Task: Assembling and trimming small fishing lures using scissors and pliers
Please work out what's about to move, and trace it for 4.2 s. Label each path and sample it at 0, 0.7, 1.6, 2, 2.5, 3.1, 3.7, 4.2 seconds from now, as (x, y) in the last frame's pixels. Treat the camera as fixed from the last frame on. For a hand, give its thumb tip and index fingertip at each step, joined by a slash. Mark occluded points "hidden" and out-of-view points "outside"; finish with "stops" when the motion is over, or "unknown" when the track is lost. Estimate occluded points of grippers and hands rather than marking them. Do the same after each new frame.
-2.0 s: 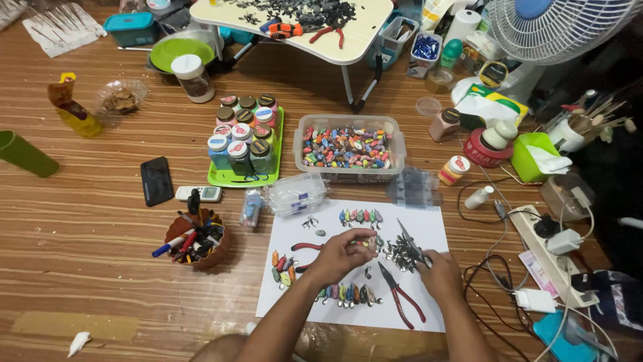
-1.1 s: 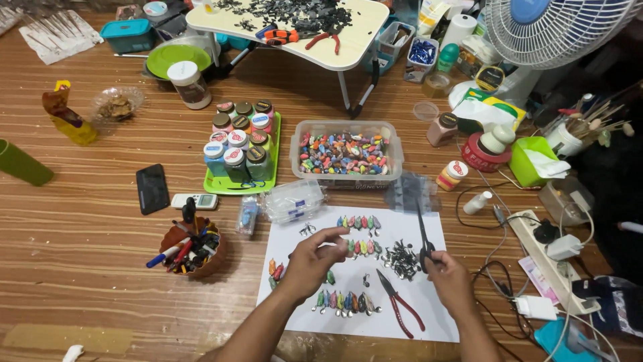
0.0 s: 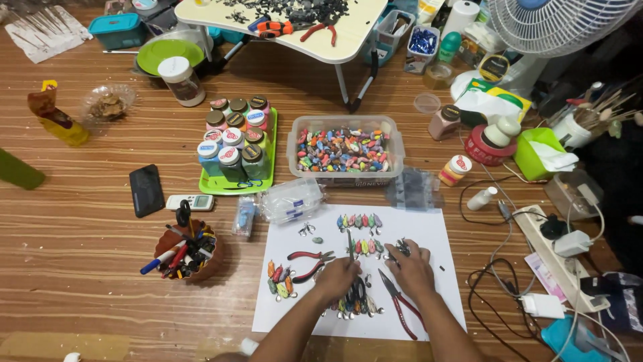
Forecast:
black-handled scissors: (354, 271) (356, 271) (364, 260) (354, 247) (353, 255) (352, 255) (404, 264) (376, 278)
pile of small black pieces: (404, 250) (416, 231) (416, 230) (419, 236) stops
small brown lure body: hidden hidden hidden hidden hidden hidden (356, 250) (355, 234)
left hand: (356, 264)/(358, 275) (359, 267)/(361, 279) (367, 256)/(373, 267) (361, 241)/(364, 251) (362, 247)/(361, 259) (357, 250)/(357, 261) (347, 248)/(355, 241) (350, 241)/(355, 224)
right hand: (388, 262)/(387, 245) (411, 235)/(411, 226) (419, 248)/(422, 247) (411, 247)/(410, 247) (372, 274)/(377, 274) (361, 276)/(369, 275) (400, 281)/(393, 287) (377, 309)/(372, 314)

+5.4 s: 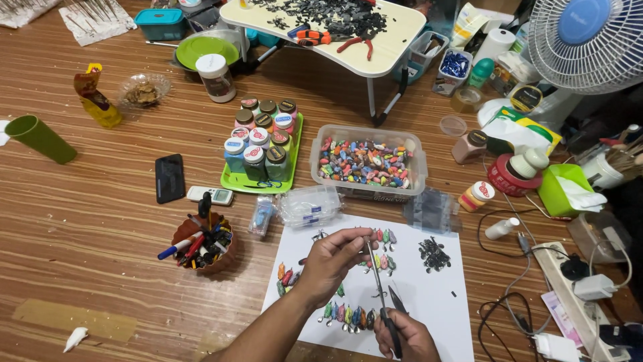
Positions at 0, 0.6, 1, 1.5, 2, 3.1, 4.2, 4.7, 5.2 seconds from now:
black-handled scissors: (382, 297) (382, 297) (382, 296) (383, 297) (387, 297) (400, 295) (397, 295) stops
small brown lure body: (366, 244) (365, 245) (364, 244) (364, 245) (365, 238) (371, 253) (373, 269) stops
left hand: (360, 245)/(371, 233) (361, 245)/(370, 232) (360, 246)/(369, 234) (358, 246)/(368, 234) (354, 241)/(363, 226) (361, 252)/(366, 243) (373, 276)/(373, 261) (372, 280)/(371, 264) (372, 279)/(370, 267)
right hand: (385, 323)/(376, 331) (380, 322)/(378, 331) (385, 321)/(382, 334) (382, 322)/(384, 338) (397, 334)/(392, 343) (397, 338)/(412, 336) (410, 335)/(426, 325) (408, 337)/(422, 326) (406, 335)/(420, 336)

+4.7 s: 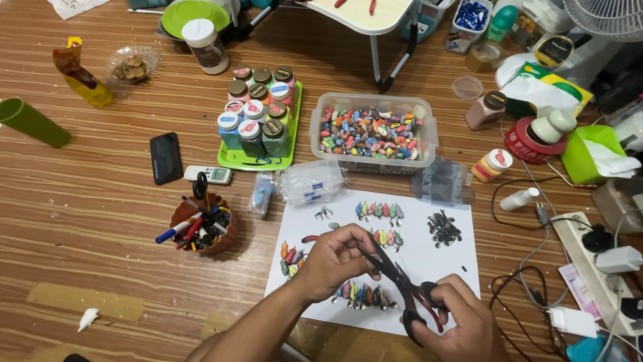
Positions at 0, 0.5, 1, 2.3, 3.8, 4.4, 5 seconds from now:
black-handled scissors: (400, 281) (397, 282) (396, 283) (415, 286) (445, 257) (429, 294) (439, 290)
small brown lure body: (372, 257) (368, 258) (368, 258) (382, 253) (383, 243) (364, 236) hidden
left hand: (370, 268)/(369, 251) (370, 267)/(367, 255) (369, 267)/(366, 255) (374, 252)/(375, 241) (378, 255)/(382, 241) (364, 245)/(367, 229) (388, 282)/(385, 271)
right hand: (411, 323)/(427, 311) (408, 325)/(424, 323) (406, 327)/(425, 321) (413, 317)/(428, 322) (454, 265)/(444, 283) (435, 299)/(449, 307) (403, 266)/(405, 269)

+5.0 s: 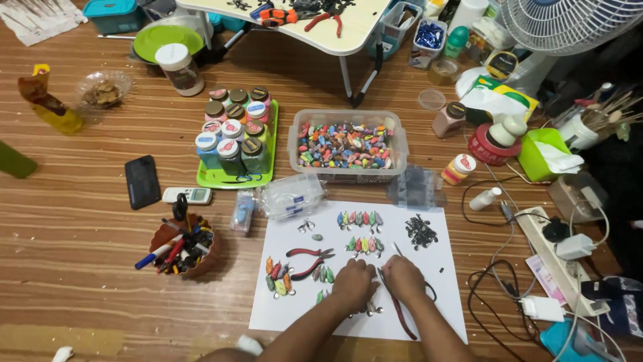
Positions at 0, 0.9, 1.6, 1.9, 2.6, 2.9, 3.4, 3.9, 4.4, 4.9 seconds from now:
thin metal needle: hidden hidden hidden hidden hidden hidden (389, 264) (387, 266) (411, 265) (441, 250)
left hand: (374, 285)/(371, 274) (367, 272)/(366, 271) (379, 265)/(383, 262) (374, 258)/(373, 243) (375, 258)/(380, 248) (384, 279)/(381, 235) (380, 266)/(379, 265) (379, 270)/(380, 274) (378, 266)/(376, 262) (387, 272)/(385, 271)
right hand: (387, 268)/(389, 272) (381, 271)/(378, 264) (383, 277)/(385, 274) (415, 262)/(403, 250) (433, 288)/(422, 283) (395, 282)/(383, 277) (394, 274)/(395, 265) (389, 279)/(386, 267) (413, 272)/(412, 267) (449, 254)/(442, 248)

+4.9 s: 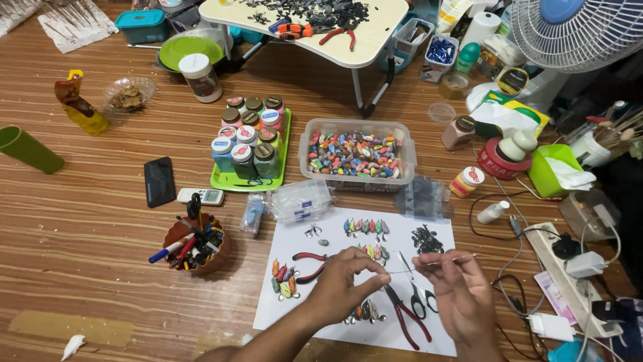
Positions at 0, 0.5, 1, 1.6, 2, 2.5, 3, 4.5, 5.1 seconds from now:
small brown lure body: hidden (377, 260) (370, 256) (379, 270) (381, 272) (381, 273) (382, 277) stops
left hand: (386, 281)/(384, 280) (371, 265)/(375, 242) (358, 254)/(370, 241) (367, 265)/(382, 257) (369, 269)/(382, 260) (370, 270)/(382, 262) (371, 271)/(382, 265) (387, 297)/(378, 275) (389, 294)/(373, 267)
right hand: (450, 266)/(443, 259) (397, 280)/(395, 270) (385, 296)/(389, 282) (384, 298)/(388, 286) (387, 299)/(389, 289) (386, 299)/(388, 289) (389, 301)/(386, 293) (379, 303)/(378, 296) (378, 299)/(377, 295)

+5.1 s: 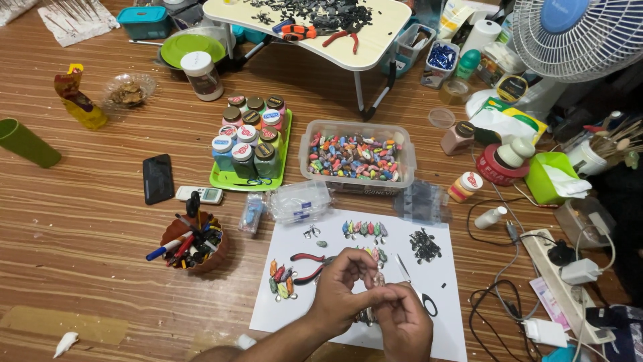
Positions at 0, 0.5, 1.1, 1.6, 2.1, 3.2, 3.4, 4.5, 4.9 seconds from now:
small brown lure body: (379, 282) (380, 276) (384, 281) (387, 284) (377, 285) (377, 287) (383, 289) (394, 278) (392, 279)
left hand: (389, 296)/(374, 269) (385, 286)/(377, 267) (366, 281)/(369, 274) (381, 293)/(384, 283) (381, 294)/(383, 284) (384, 299)/(385, 289) (389, 298)/(390, 287) (367, 284)/(381, 277) (379, 285)/(378, 279)
right hand: (377, 301)/(376, 296) (383, 294)/(380, 284) (418, 273)/(426, 261) (393, 294)/(391, 282) (400, 294)/(399, 288) (406, 297)/(406, 292) (395, 299)/(389, 282) (403, 287)/(401, 277) (399, 291)/(397, 275)

